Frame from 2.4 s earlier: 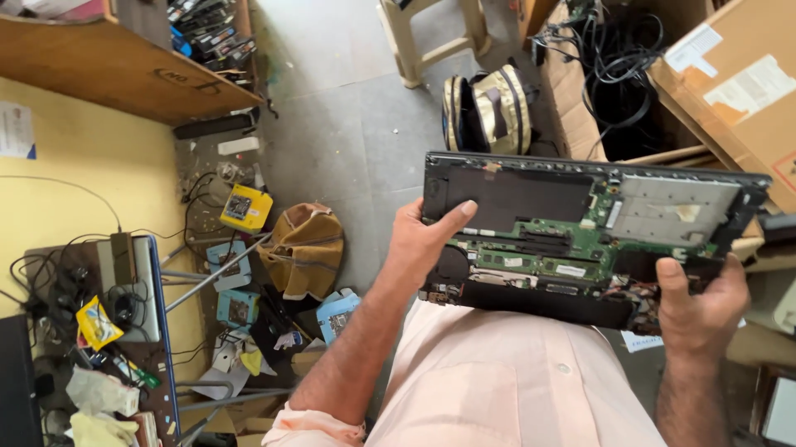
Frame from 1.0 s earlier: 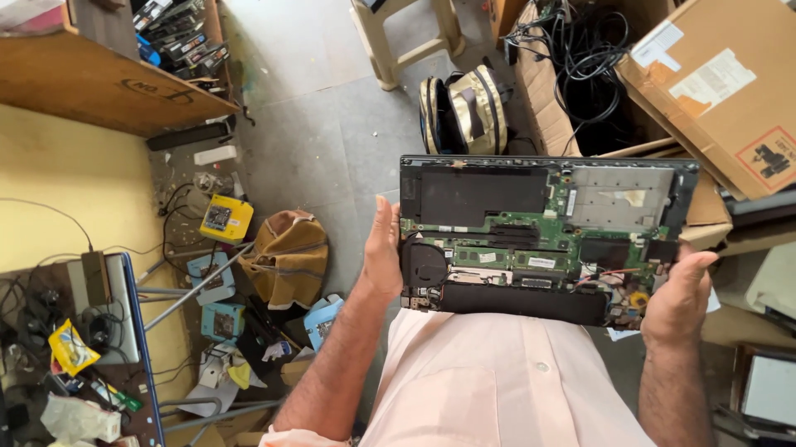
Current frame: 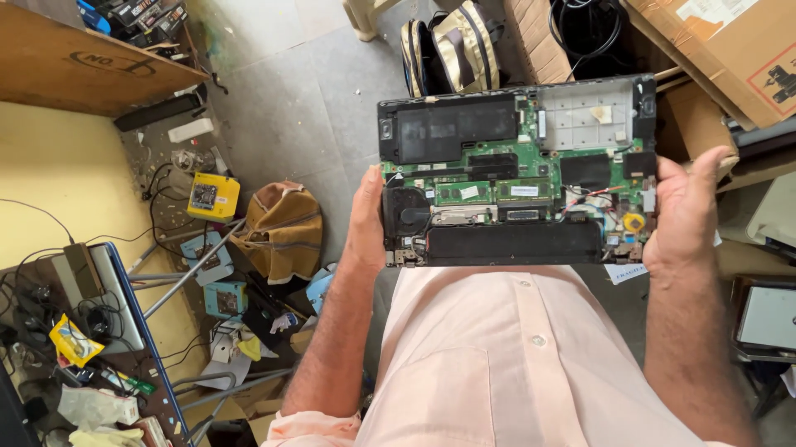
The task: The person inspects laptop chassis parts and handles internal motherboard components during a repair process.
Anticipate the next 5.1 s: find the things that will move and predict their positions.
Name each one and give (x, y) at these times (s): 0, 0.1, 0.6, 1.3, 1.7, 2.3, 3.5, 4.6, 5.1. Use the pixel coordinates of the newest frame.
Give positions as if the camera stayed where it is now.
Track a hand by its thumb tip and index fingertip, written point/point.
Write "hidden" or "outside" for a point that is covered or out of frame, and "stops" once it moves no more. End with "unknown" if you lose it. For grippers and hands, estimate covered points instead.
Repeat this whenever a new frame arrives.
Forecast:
open laptop chassis with green motherboard: (517, 176) (509, 170) (494, 176) (492, 164) (542, 157) (545, 142) (482, 162) (492, 167) (492, 167)
left hand: (374, 171)/(407, 162) (365, 171)/(398, 164) (345, 189)/(377, 166) (240, 220)/(319, 143) (109, 269)/(125, 135) (404, 196)/(401, 159) (342, 172)/(377, 174) (443, 163)/(429, 176) (457, 164)/(429, 177)
right hand: (727, 157)/(623, 164) (716, 151)/(617, 158) (619, 174)/(606, 160) (635, 187)/(605, 156) (676, 185)/(645, 160) (650, 179)/(643, 145) (592, 145)/(598, 131) (528, 175)/(557, 168) (521, 174)/(558, 165)

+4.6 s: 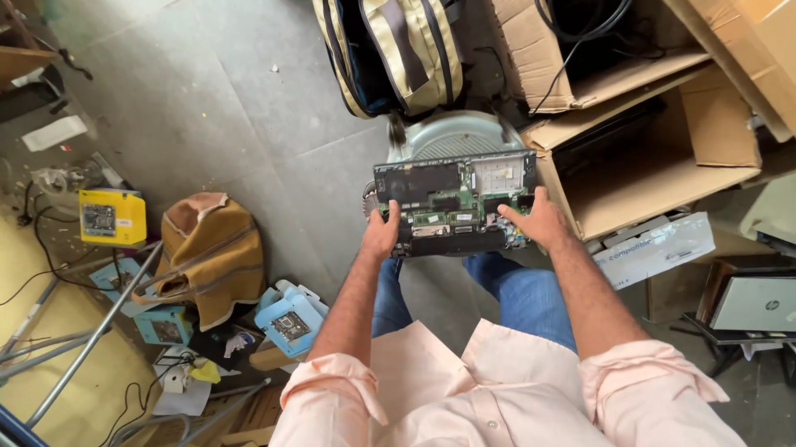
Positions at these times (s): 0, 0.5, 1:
open laptop chassis with green motherboard: (456, 204) (456, 201) (449, 182)
left hand: (394, 205)/(379, 211) (412, 204)/(379, 214) (335, 304)/(329, 306)
right hand: (501, 213)/(536, 197) (493, 206)/(537, 188) (553, 307)/(562, 311)

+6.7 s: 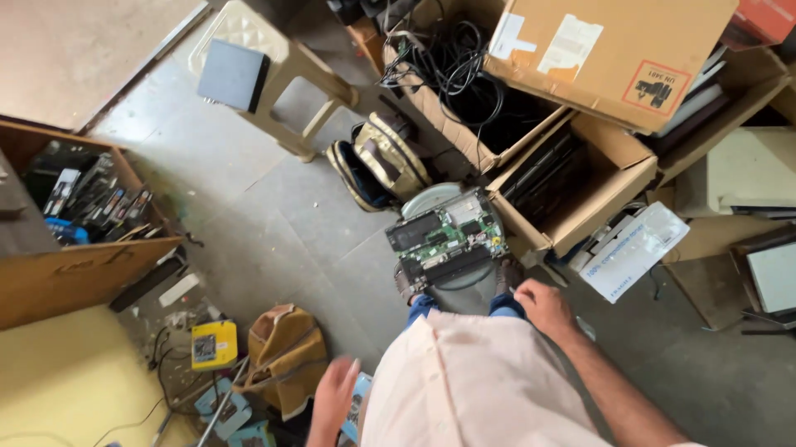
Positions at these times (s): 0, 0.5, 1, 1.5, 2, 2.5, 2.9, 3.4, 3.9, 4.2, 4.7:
left hand: (355, 369)/(352, 365) (498, 367)/(502, 352) (529, 385)/(532, 378) outside outside outside outside outside outside outside outside
right hand: (513, 294)/(516, 292) (512, 368)/(513, 359) (541, 392)/(538, 383) outside outside outside outside outside (537, 441)/(544, 441) outside (501, 383)/(490, 352)

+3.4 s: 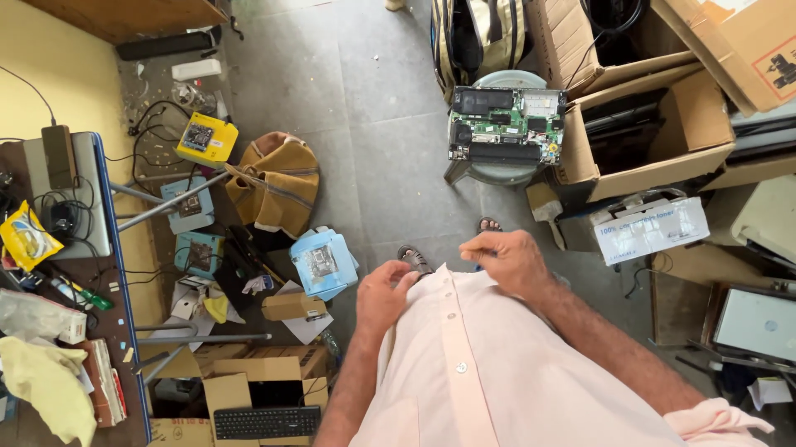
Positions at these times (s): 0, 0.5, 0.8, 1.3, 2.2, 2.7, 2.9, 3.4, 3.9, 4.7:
left hand: (415, 275)/(409, 268) (373, 349)/(365, 350) (382, 323)/(377, 324) (322, 332)/(322, 335) (296, 229)/(293, 234) (291, 162)/(290, 169) (299, 147)/(297, 155) (186, 12)/(190, 26) (241, 108)/(245, 122) (247, 134)/(256, 143)
right hand: (467, 255)/(466, 248) (505, 224)/(510, 229) (447, 229)/(421, 200) (475, 224)/(478, 198) (458, 167)/(468, 160) (422, 29)/(429, 29) (411, 32)/(417, 30) outside outside outside

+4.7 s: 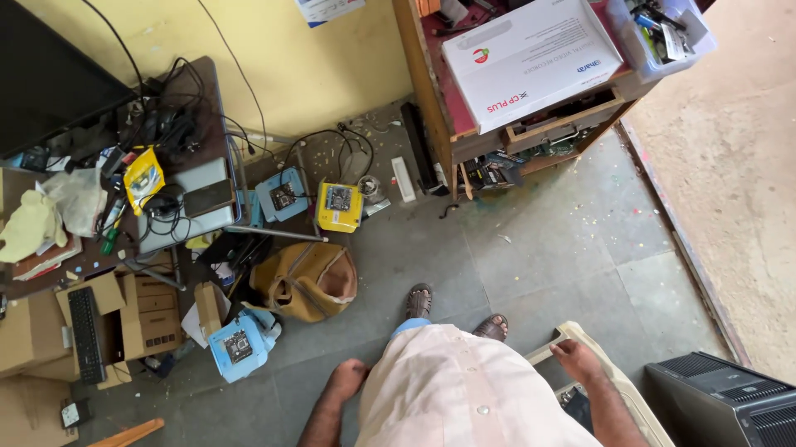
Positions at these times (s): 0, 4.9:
flat black square device: (577, 406) (650, 422)
right hand: (550, 345)/(557, 347) (617, 426)/outside

